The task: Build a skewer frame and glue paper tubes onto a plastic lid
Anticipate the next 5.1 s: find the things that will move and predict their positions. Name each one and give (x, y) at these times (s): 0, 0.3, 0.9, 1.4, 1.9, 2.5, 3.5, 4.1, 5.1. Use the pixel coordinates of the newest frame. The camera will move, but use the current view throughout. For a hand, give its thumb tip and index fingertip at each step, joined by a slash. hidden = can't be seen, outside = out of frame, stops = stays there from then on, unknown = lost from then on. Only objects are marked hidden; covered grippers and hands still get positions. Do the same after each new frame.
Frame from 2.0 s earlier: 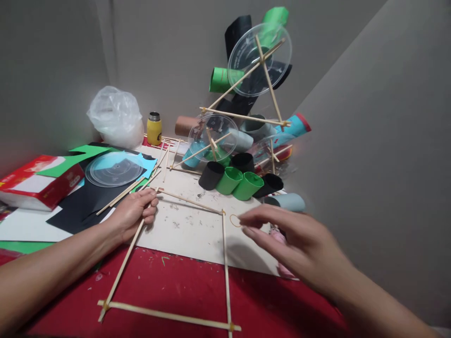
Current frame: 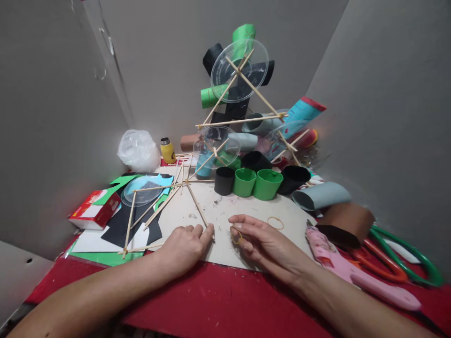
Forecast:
yellow rubber band: (236, 237) (237, 235) (233, 251) (237, 261) (217, 234) (204, 233) (209, 229) stops
left hand: (200, 241)/(211, 228) (205, 242)/(212, 230) (234, 245)/(224, 250) (231, 247)/(229, 250) (200, 241)/(199, 245) (203, 247)/(201, 253) (202, 249)/(205, 249) (203, 250)/(210, 241) (205, 247)/(212, 240)
right hand: (233, 226)/(231, 222) (235, 225)/(232, 221) (232, 238)/(225, 234) (229, 274)/(214, 273) (212, 227)/(221, 241) (204, 232)/(215, 243) (209, 230)/(217, 240) (208, 230)/(217, 240) (208, 224)/(215, 237)

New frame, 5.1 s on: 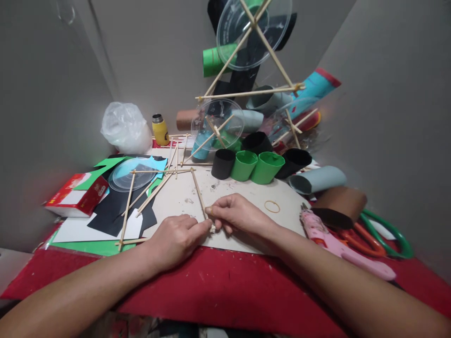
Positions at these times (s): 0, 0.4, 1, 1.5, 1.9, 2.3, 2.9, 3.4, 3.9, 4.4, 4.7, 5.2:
yellow rubber band: (209, 212) (227, 220) (214, 223) (215, 222) (215, 223) (213, 223) (214, 219) (215, 221) (215, 219) (215, 222) stops
left hand: (203, 233)/(210, 226) (202, 226)/(208, 219) (207, 228)/(214, 221) (207, 230)/(216, 221) (210, 231)/(216, 222) (208, 228)/(218, 219) (210, 227)/(218, 215) (208, 225)/(216, 217) (207, 228)/(221, 216) (209, 228)/(219, 218) (210, 230)/(221, 220) (209, 229)/(221, 222)
right hand: (206, 210)/(213, 222) (219, 228)/(216, 220) (214, 229)/(216, 230) (217, 228)/(214, 228) (215, 228)/(212, 226) (216, 228)/(215, 226) (217, 226)/(215, 225) (220, 227)/(218, 218) (214, 228)/(215, 217) (214, 228)/(207, 225) (218, 229)/(222, 224) (214, 219)/(214, 218)

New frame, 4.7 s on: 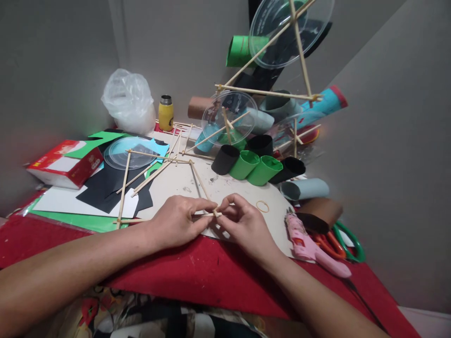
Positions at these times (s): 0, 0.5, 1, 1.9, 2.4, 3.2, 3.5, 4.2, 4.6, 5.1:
yellow rubber band: (216, 213) (216, 212) (217, 213) (215, 217) (216, 216) (211, 212) (210, 213) (205, 210) (209, 206) (211, 204)
left hand: (211, 217)/(222, 209) (210, 216)/(222, 211) (210, 218)/(224, 210) (207, 217)/(218, 211) (207, 216)/(218, 211) (208, 217)/(215, 220) (207, 218)/(212, 220) (201, 212)/(208, 211) (202, 210)/(214, 202) (204, 207)/(213, 200)
right hand: (218, 217)/(222, 213) (215, 207)/(213, 207) (224, 203)/(225, 195) (213, 229)/(221, 238) (218, 214)/(220, 227) (213, 204)/(216, 217) (212, 206)/(215, 218) (206, 220)/(198, 218) (215, 226)/(202, 216) (217, 226)/(203, 216)

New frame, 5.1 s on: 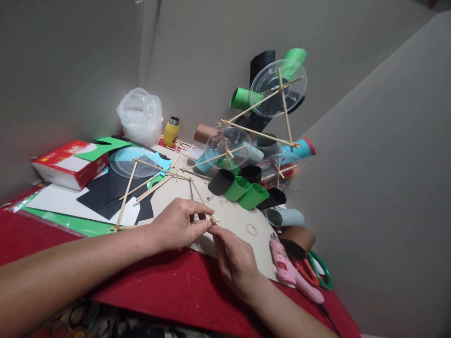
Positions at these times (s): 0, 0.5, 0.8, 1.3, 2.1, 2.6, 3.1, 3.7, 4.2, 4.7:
yellow rubber band: (213, 220) (208, 218) (208, 210) (210, 218) (211, 222) (213, 221) (210, 226) (212, 222) (213, 222) (214, 227)
left hand: (209, 222)/(216, 216) (210, 222)/(219, 217) (210, 215)/(213, 209) (208, 223)/(218, 217) (209, 225)/(215, 219) (209, 224)/(216, 217) (206, 231)/(214, 224) (209, 227)/(215, 220) (209, 227)/(216, 221) (210, 231)/(218, 227)
right hand: (217, 243)/(206, 231) (211, 218)/(208, 215) (221, 220)/(215, 210) (221, 210)/(218, 205) (213, 226)/(212, 215) (220, 243)/(216, 231) (217, 233)/(213, 219) (221, 233)/(219, 219) (221, 233)/(216, 225) (218, 225)/(217, 217)

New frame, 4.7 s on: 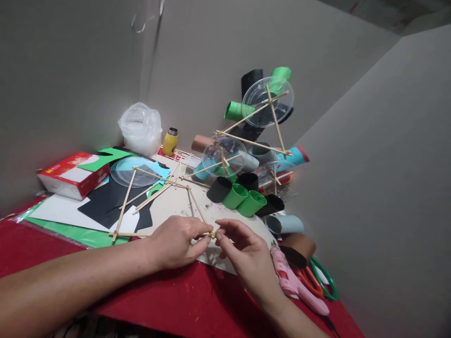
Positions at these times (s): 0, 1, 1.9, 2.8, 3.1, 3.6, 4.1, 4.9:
square wooden skewer frame: (163, 207) (164, 209) (182, 217) (180, 227) (179, 225) (175, 225) (177, 229) (172, 216)
yellow rubber band: (212, 235) (212, 240) (214, 271) (214, 271) (214, 271) (214, 271) (214, 271) hidden
left hand: (208, 239)/(217, 235) (210, 246)/(219, 241) (212, 270)/(210, 278) (214, 276)/(216, 277) (215, 274)/(214, 274) (209, 272)/(202, 275) (215, 284)/(207, 283) (141, 197)/(134, 196)
right hand: (216, 232)/(215, 225) (214, 234)/(210, 229) (207, 226)/(204, 232) (208, 231)/(214, 244) (204, 230)/(212, 243) (200, 235)/(209, 248) (206, 230)/(209, 248) (208, 221)/(203, 209)

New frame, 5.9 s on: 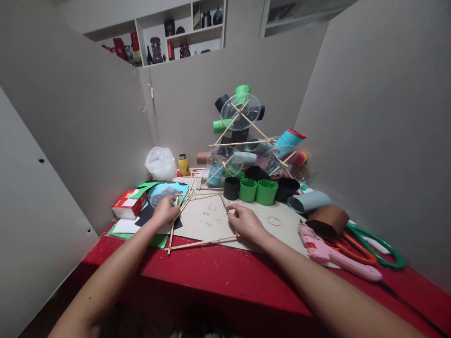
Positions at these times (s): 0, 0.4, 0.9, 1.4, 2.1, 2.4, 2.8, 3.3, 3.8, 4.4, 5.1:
left hand: (177, 207)/(177, 201) (178, 204)/(179, 199) (177, 205)/(176, 198) (175, 206)/(176, 200) (172, 208)/(175, 201) (173, 208)/(175, 201) (174, 207)/(175, 201) (191, 198)/(192, 195) (205, 195)/(204, 200) (207, 196)/(212, 196) (168, 187)/(168, 181)
right hand: (231, 215)/(225, 210) (232, 214)/(226, 210) (232, 214)/(225, 210) (230, 216)/(224, 213) (231, 219)/(224, 215) (231, 219)/(225, 215) (232, 219)/(226, 215) (231, 220)/(227, 211) (234, 219)/(229, 211) (235, 219)/(229, 211) (241, 218)/(233, 209)

